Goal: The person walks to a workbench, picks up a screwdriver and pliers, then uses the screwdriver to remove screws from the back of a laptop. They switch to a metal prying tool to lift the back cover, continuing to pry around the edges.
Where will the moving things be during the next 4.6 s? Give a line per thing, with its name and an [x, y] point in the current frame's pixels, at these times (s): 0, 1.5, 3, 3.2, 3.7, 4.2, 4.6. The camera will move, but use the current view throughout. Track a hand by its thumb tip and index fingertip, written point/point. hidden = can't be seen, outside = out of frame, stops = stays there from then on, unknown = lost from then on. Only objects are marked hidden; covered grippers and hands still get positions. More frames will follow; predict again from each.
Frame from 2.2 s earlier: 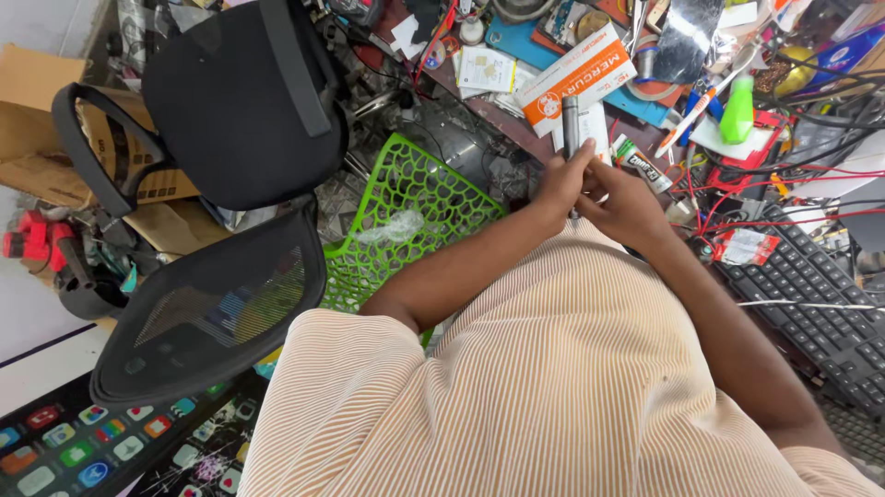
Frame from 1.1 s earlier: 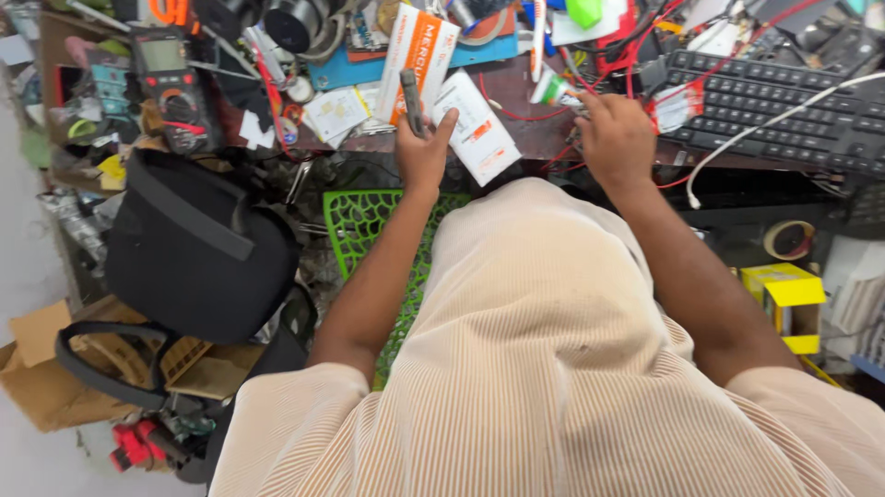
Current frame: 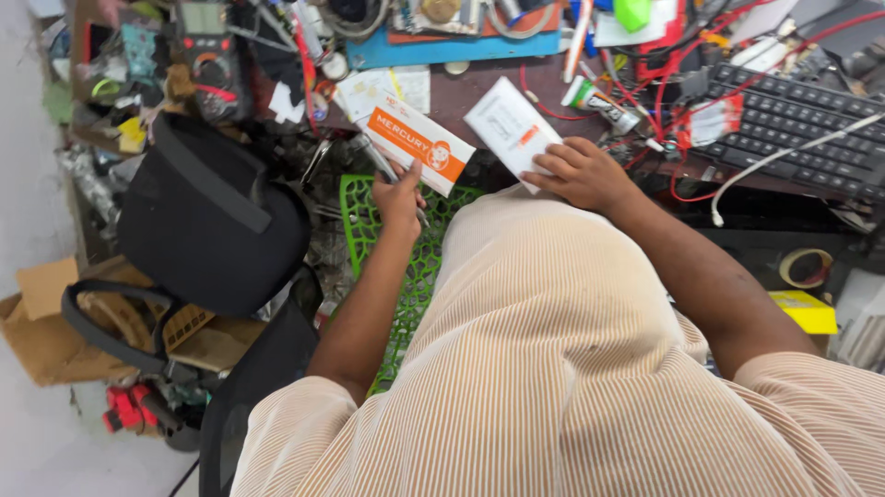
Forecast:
silver pen-style screwdriver: [391, 175] [486, 138] [518, 113] [471, 132] [428, 206] [438, 179] [476, 115]
orange and white Mercury box: [418, 142] [508, 99] [502, 88] stops
white box with orange label: [514, 131] [483, 106] [475, 102] stops
small blue screwdriver: hidden hidden hidden [488, 123] [435, 197] [446, 171] [486, 113]
metal tweezers: hidden hidden hidden hidden hidden outside [534, 108]
left hand: [418, 161]/[400, 171] [513, 145]/[494, 154] [550, 132]/[536, 120] [499, 135]/[483, 117] [444, 193]/[437, 183] [458, 168]/[456, 158] [506, 93]/[506, 112]
right hand: [546, 180]/[521, 175] [595, 147]/[601, 147] [551, 125]/[555, 109] [500, 67]/[497, 72] outside outside [544, 120]/[540, 109]

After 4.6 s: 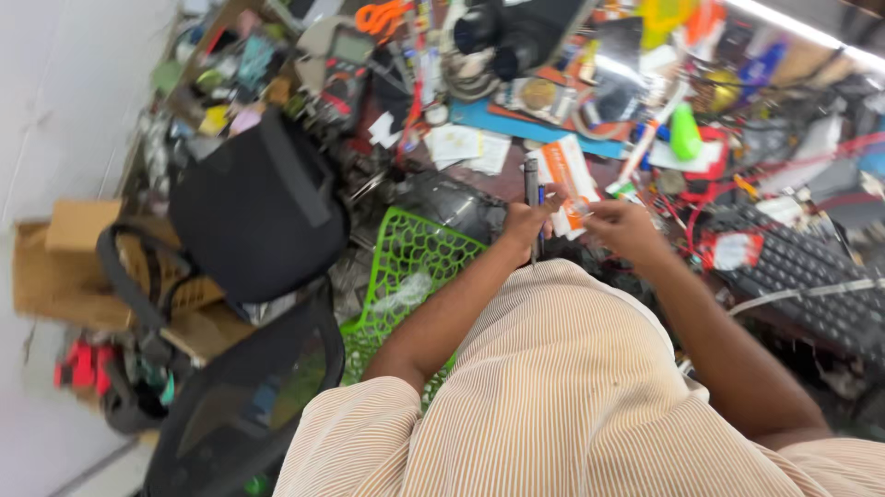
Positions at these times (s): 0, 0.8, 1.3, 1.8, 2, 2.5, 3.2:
silver pen-style screwdriver: [532, 200] [581, 234] [518, 193] [566, 205] [573, 204] [566, 199] [590, 283]
metal tweezers: [581, 210] [593, 254] hidden hidden hidden hidden hidden
blue-handled cutting pliers: [641, 148] [641, 148] [641, 148] [653, 136] [680, 151] [608, 210] [613, 307]
left hand: [564, 191]/[558, 206] [616, 230]/[602, 236] [545, 177]/[536, 196] [596, 190]/[581, 206] [609, 183]/[593, 199] [593, 215]/[585, 213] [607, 299]/[593, 303]
right hand: [588, 222]/[585, 212] [634, 277]/[635, 266] [631, 165]/[633, 155] [650, 152]/[666, 150] [675, 156]/[688, 165] [607, 220]/[612, 206] [607, 298]/[592, 281]

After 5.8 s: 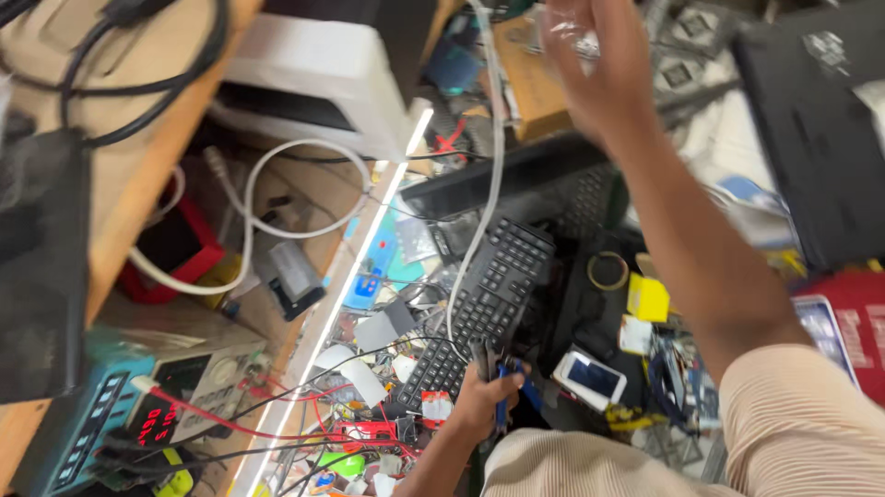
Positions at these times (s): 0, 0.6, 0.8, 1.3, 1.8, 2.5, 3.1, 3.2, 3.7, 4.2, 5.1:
silver pen-style screwdriver: [483, 373] [788, 443] outside outside outside outside outside outside outside outside outside
blue-handled cutting pliers: [506, 380] [815, 488] outside outside outside outside outside outside outside outside outside
left hand: [521, 381]/[524, 372] [817, 479]/[798, 465] outside outside outside outside outside outside outside outside outside
right hand: [579, 92]/[581, 84] outside/[823, 464] outside outside outside outside outside outside outside outside outside

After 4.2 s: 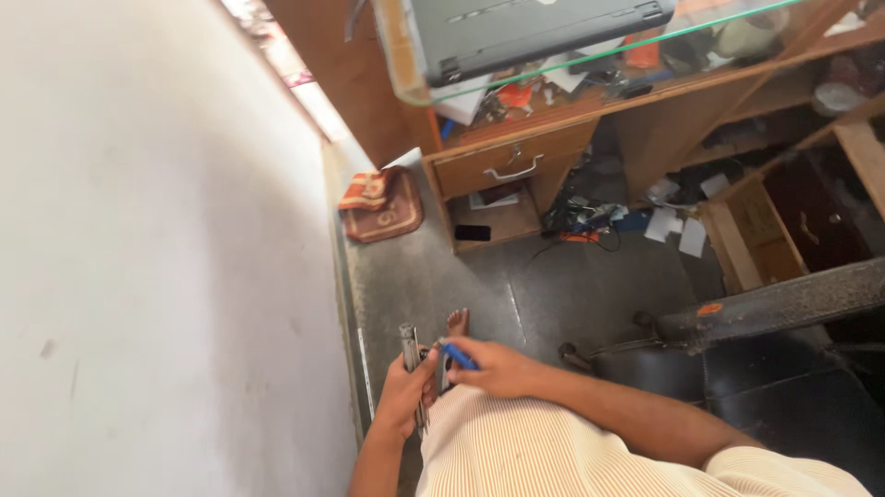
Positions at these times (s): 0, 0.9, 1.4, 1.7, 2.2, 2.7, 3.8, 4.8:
silver pen-style screwdriver: [413, 366] outside outside outside [675, 19] stops
blue-handled cutting pliers: [458, 356] outside outside outside outside stops
left hand: [436, 350]/[437, 358] outside [692, 45]/[719, 10] [696, 44]/[744, 12] [644, 51]/[659, 29] [614, 93]/[624, 82] [619, 25]/[615, 6] [626, 15]/[620, 10]
right hand: [453, 370]/[443, 339] outside outside outside [760, 5]/outside [692, 22]/[704, 10] outside outside

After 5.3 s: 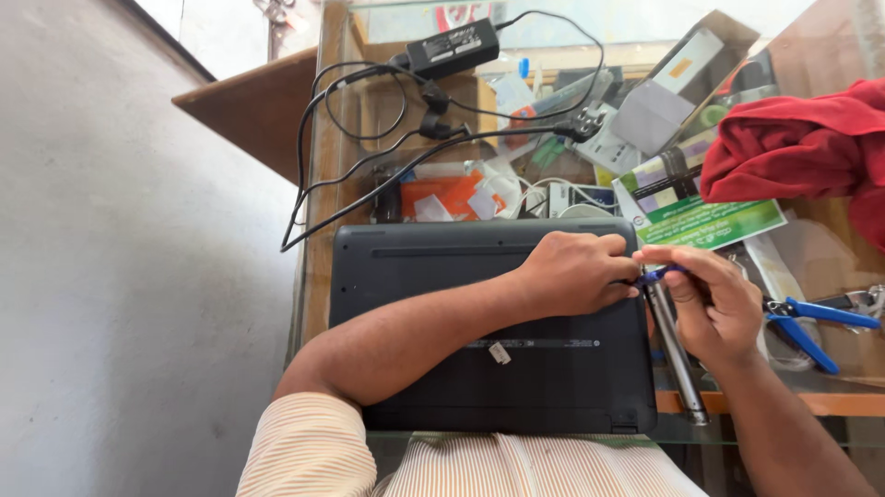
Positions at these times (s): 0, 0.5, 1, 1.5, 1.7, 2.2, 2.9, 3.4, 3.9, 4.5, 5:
small blue screwdriver: [657, 273] [663, 283] [668, 287] [671, 273] [677, 282] [690, 280] [725, 255] [734, 255] [741, 259] [745, 260] [690, 239]
left hand: [635, 294]/[626, 278] [637, 298]/[631, 283] [628, 309]/[628, 285] [627, 304]/[631, 280] [624, 304]/[629, 282] [618, 302]/[626, 283] [637, 273]/[642, 262] [629, 277]/[639, 260] [637, 275]/[632, 271] [596, 209]/[588, 203] [553, 167]/[542, 187]
right hand: [658, 280]/[680, 256] [669, 274]/[680, 261] [651, 295]/[693, 272] [667, 285]/[701, 256] [649, 286]/[696, 269] [675, 282]/[737, 253] [758, 260]/[735, 261] [755, 259]/[752, 251] [741, 261]/[818, 240] [742, 256]/[822, 235] [682, 238]/[735, 211]

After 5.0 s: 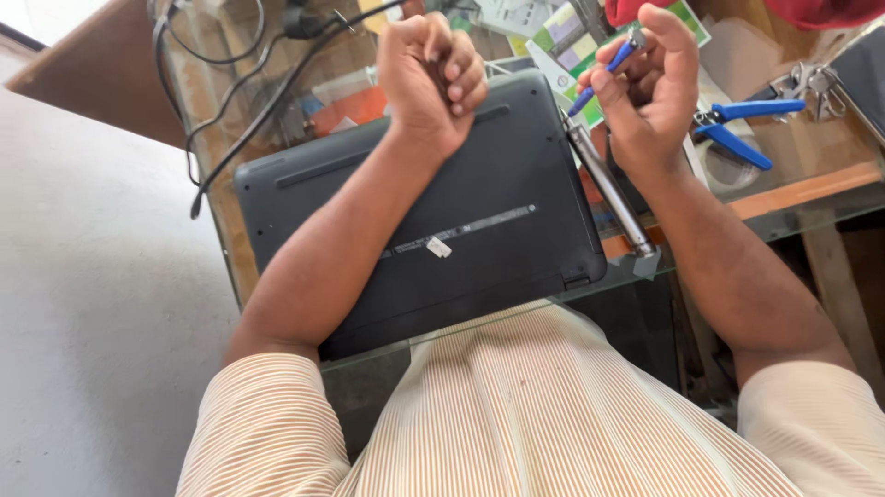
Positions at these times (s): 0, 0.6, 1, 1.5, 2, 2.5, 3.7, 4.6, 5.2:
small blue screwdriver: [604, 73] [568, 48] [568, 59] [562, 50] [572, 47] [580, 45] [576, 57] [680, 9] [674, 2]
left hand: [434, 28]/[430, 59] [514, 54]/[486, 65] [525, 108]/[542, 85] [531, 100]/[546, 80] [536, 96]/[549, 78] [538, 100]/[553, 80] [527, 108]/[546, 79] [537, 89]/[527, 87] [515, 96]/[509, 80]
right hand: [598, 77]/[644, 24] [564, 41]/outside [552, 66]/[566, 26] [554, 61]/[558, 37] [569, 49]/[591, 8] [568, 46]/[588, 6] [574, 57]/[594, 8] outside outside

